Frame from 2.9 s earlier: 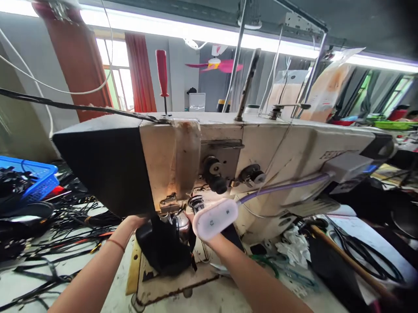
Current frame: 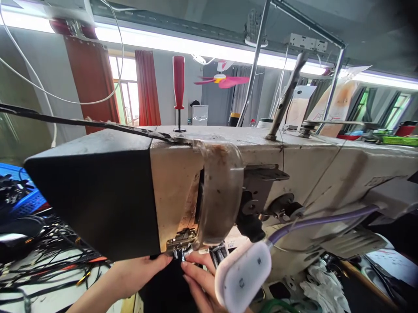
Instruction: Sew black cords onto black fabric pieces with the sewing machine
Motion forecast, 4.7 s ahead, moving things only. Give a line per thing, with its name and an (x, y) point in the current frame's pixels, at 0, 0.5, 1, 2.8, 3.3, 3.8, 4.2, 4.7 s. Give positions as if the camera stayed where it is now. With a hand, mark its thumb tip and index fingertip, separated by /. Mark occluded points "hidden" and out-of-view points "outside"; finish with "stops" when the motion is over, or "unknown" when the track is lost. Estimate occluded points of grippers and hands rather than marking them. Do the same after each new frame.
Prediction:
black fabric piece: (167, 287) (166, 287) (168, 285) hidden hidden (168, 299) (169, 297) (170, 291)
left hand: (172, 254)/(172, 262) (172, 254)/(166, 276) (168, 255)/(170, 265) unknown

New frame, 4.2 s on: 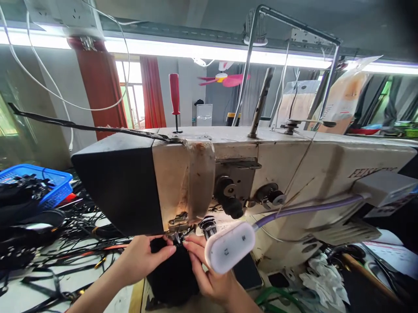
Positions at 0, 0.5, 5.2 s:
left hand: (175, 245)/(171, 249) (176, 241)/(168, 255) (152, 254)/(150, 264)

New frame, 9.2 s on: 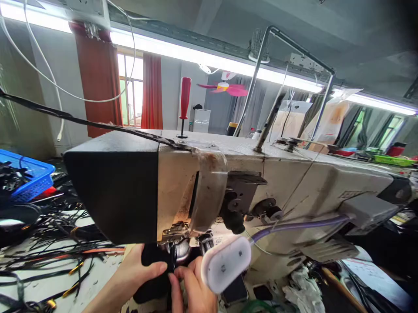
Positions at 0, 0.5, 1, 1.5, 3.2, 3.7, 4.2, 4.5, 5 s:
black fabric piece: (155, 273) (157, 275) (157, 270) (156, 283) (162, 280) stops
left hand: (165, 260)/(162, 244) (169, 252)/(166, 239) (163, 243)/(164, 235) unknown
right hand: (177, 277)/(174, 266) (175, 271)/(178, 258) unknown

